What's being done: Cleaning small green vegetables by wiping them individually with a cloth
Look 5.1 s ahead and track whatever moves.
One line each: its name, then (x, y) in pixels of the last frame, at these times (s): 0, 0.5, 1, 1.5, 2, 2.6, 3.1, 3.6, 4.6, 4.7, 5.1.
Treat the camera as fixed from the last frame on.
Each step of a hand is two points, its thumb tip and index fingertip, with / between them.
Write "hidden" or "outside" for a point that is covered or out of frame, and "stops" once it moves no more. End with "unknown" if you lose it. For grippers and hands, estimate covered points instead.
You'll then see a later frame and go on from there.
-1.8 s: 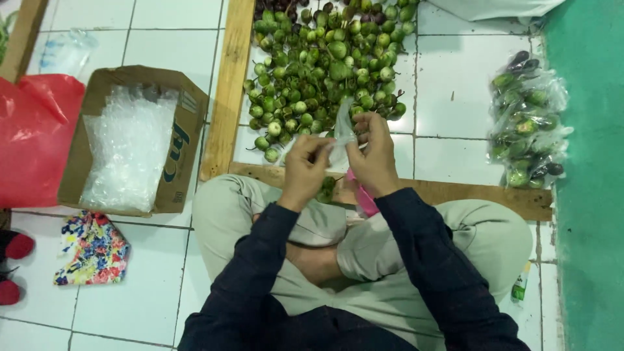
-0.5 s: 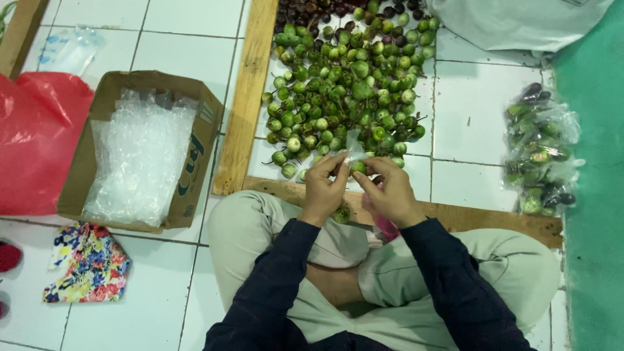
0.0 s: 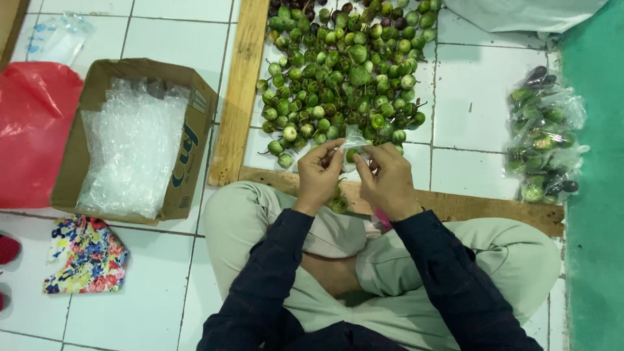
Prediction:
small clear plastic bag: (350, 151) (341, 155) (340, 152) (339, 152) (346, 156) (339, 156) (340, 156) (344, 153) (346, 162) stops
small round green eggplant: (336, 193) (336, 193) (329, 193) (341, 165) (352, 157) (336, 153) (336, 153) hidden hidden hidden hidden
small round green eggplant: (337, 205) (337, 205) (337, 205) (337, 205) (337, 205) (337, 205) (335, 199) (347, 158) (346, 159) (346, 159) (349, 164)
left hand: (340, 152)/(342, 141) (328, 147)/(330, 139) (326, 144)/(328, 138) (328, 145)/(329, 138) (340, 153)/(343, 144) (324, 144)/(326, 138) (326, 144)/(329, 140) (335, 149)/(336, 144) (335, 159)/(339, 143) (333, 157)/(338, 143) (340, 162)/(340, 157)
right hand: (356, 156)/(363, 150) (336, 195)/(336, 188) (323, 206)/(327, 188) (338, 174)/(338, 152) (342, 166)/(354, 150) (345, 185)/(349, 184) (333, 209)/(328, 196) (344, 164)/(349, 147) (361, 152)/(365, 159) (361, 152)/(365, 159) (360, 164)/(358, 158)

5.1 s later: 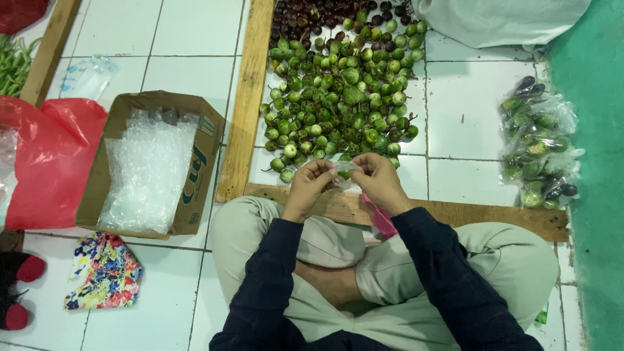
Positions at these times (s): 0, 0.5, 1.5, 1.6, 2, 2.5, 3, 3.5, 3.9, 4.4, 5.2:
small clear plastic bag: (342, 174) (345, 177) (353, 190) (354, 192) (352, 190) (353, 190) (347, 194) (404, 145) (372, 195) (345, 194) (345, 193)
left hand: (335, 172)/(335, 167) (344, 185)/(343, 162) (335, 183)/(341, 168) (332, 185)/(339, 169) (323, 187)/(330, 173) (360, 187)/(366, 175) (340, 184)/(348, 186) (362, 163)/(376, 148) (362, 183)/(371, 169) (334, 185)/(337, 176) (329, 180)/(333, 182)
right hand: (353, 172)/(351, 168) (361, 170)/(360, 167) (366, 171)/(359, 169) (368, 173)/(361, 170) (351, 204)/(347, 164) (351, 178)/(355, 186) (358, 183)/(349, 174) (379, 186)/(372, 199) (362, 181)/(354, 176) (344, 195)/(335, 177) (338, 196)/(337, 177)

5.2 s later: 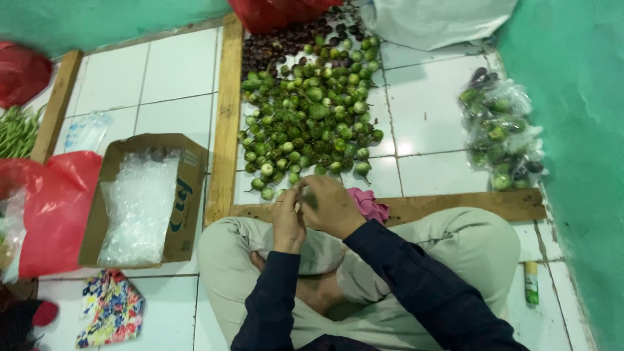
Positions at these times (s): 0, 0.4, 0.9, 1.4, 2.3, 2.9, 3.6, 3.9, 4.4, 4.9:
small clear plastic bag: (307, 198) (340, 167) (465, 165) (476, 178) (473, 173) stops
pink cloth: (368, 205) (368, 205) (368, 205) (368, 205) (338, 202) (321, 176) (314, 186) (313, 194) (301, 173) (314, 165)
left hand: (297, 189)/(302, 191) (332, 166)/(328, 159) (459, 163)/(438, 150) (468, 188)/(469, 169) (316, 207)/(317, 197) (315, 181)/(320, 179) (307, 183)/(310, 187) (311, 185)/(312, 183) (291, 180)/(301, 168) (316, 189)/(325, 180)
right hand: (302, 202)/(298, 185) (343, 161)/(342, 153) (486, 150)/(496, 150) (492, 163)/(502, 163) (348, 206)/(354, 197) (323, 191)/(330, 165) (315, 197)/(332, 181) (315, 182)/(318, 173) (310, 176)/(321, 199) (328, 163)/(323, 165)

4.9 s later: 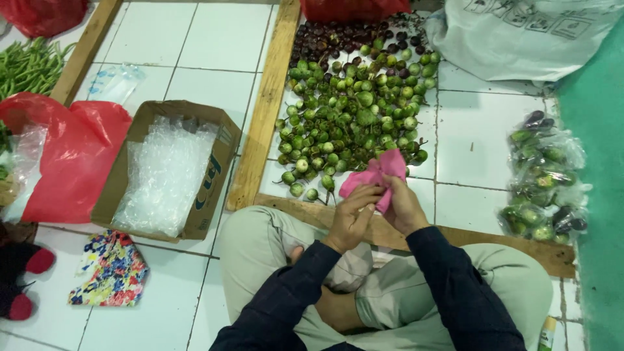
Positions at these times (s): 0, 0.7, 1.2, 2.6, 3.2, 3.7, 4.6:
pink cloth: (376, 178) (389, 179) (366, 185) (395, 167) (392, 171) (386, 171) (401, 171)
pale green and white round eggplant: (302, 166) (314, 161) hidden (374, 173) (377, 183) (377, 181) (378, 178)
left hand: (374, 204)/(385, 197) (321, 162)/(308, 150) (363, 189)/(362, 173) (378, 181)/(373, 166) (384, 190)/(377, 174) (372, 180)/(375, 167) (371, 181)/(377, 163)
right hand: (382, 177)/(375, 178) (391, 174)/(386, 173) (361, 187)/(364, 173) (394, 160)/(385, 171) (385, 167)/(388, 178) (385, 168)/(377, 179) (400, 160)/(392, 177)

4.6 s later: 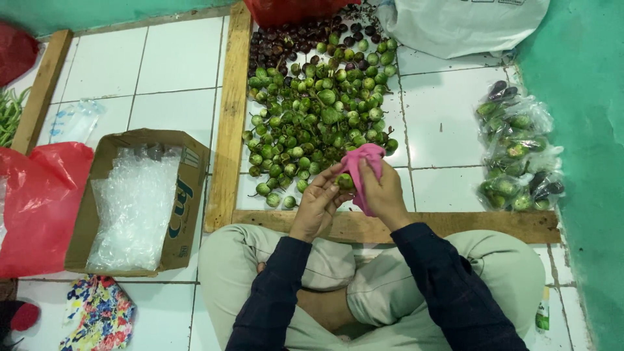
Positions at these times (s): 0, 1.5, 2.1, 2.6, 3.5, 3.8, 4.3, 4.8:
pink cloth: (364, 171) (356, 176) (357, 175) (362, 174) (349, 172) (359, 168) (348, 175) (353, 171)
pale green and white round eggplant: (345, 180) (338, 180) (337, 180) (337, 182) (332, 184) (341, 184) hidden hidden
left hand: (338, 185)/(341, 166) (334, 184)/(339, 173) (331, 180)/(336, 170) (332, 183)/(333, 171) (336, 185)/(335, 173) (343, 188)/(342, 176) stops
right hand: (361, 160)/(357, 178) (352, 167)/(354, 180) (357, 164)/(357, 181) (356, 162)/(355, 180) (336, 180)/(342, 180) (344, 170)/(346, 174) (335, 179)/(340, 172) (332, 173)/(339, 168)

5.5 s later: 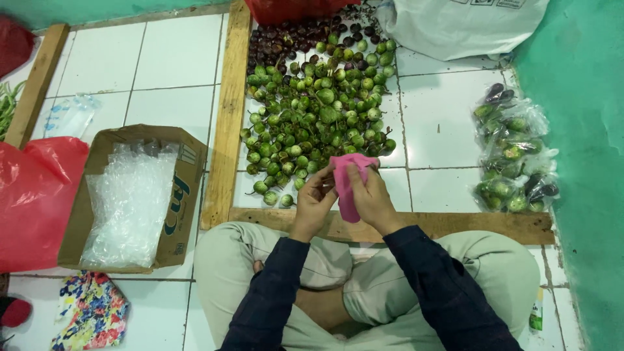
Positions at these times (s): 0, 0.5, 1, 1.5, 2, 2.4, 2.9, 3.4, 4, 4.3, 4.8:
pink cloth: (350, 178) (358, 180) (354, 182) (365, 179) (356, 183) (353, 183) (363, 179) (362, 178) (360, 175) (350, 172) (350, 184)
left hand: (341, 187)/(336, 166) (344, 187)/(335, 161) (345, 191)/(342, 172) (344, 187)/(344, 171) (344, 189)/(334, 166) (346, 192)/(341, 171) (347, 188)/(342, 169) (346, 189)/(339, 165) (333, 181)/(336, 179) (330, 181)/(333, 183) (343, 192)/(334, 169)
right hand: (348, 162)/(343, 182) (351, 166)/(355, 193) (347, 169)/(352, 189) (359, 164)/(364, 189) (350, 169)/(355, 188) (338, 169)/(344, 187) (359, 165)/(363, 185) (355, 168)/(358, 183) (357, 167)/(357, 183) (333, 172)/(342, 178) (337, 175)/(342, 185)

